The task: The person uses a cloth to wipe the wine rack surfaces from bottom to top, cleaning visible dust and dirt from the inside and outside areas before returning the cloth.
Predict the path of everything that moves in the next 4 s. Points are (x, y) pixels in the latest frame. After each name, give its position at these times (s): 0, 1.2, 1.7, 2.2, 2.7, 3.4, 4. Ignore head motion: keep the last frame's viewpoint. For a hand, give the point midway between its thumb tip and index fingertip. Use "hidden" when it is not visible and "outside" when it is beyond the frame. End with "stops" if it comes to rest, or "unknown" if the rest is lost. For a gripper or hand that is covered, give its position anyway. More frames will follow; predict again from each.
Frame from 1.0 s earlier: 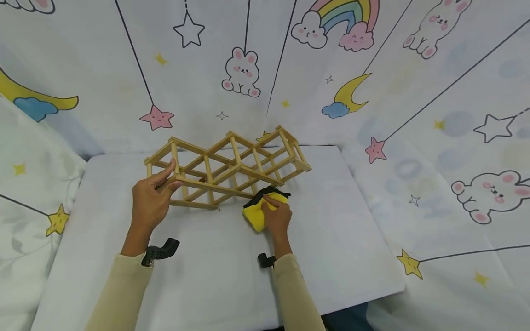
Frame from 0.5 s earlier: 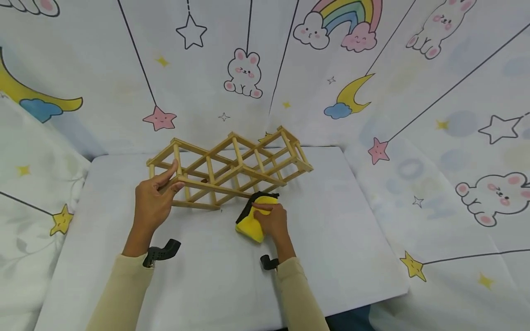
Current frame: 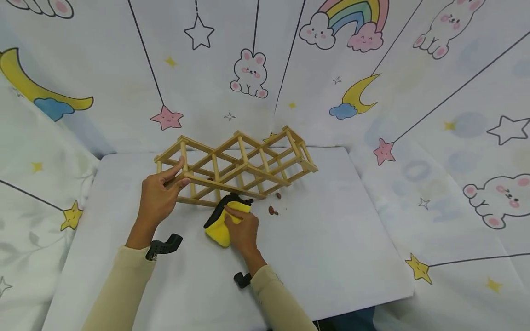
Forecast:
yellow cloth with black edge: (225, 220) (191, 211) (174, 205) (167, 207) (213, 218) (250, 203) (306, 148)
right hand: (229, 208) (188, 208) (169, 202) (162, 208) (210, 211) (247, 200) (305, 145)

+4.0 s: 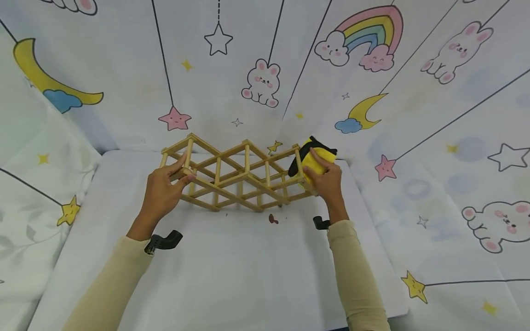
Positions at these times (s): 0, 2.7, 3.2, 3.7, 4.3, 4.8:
yellow cloth with black edge: (313, 159) (274, 146) (231, 150) (230, 150) (214, 154) (216, 157)
left hand: (192, 164) (195, 168) (193, 167) (195, 169) (201, 173) (202, 173)
right hand: (312, 155) (274, 132) (226, 143) (226, 141) (211, 142) (218, 136)

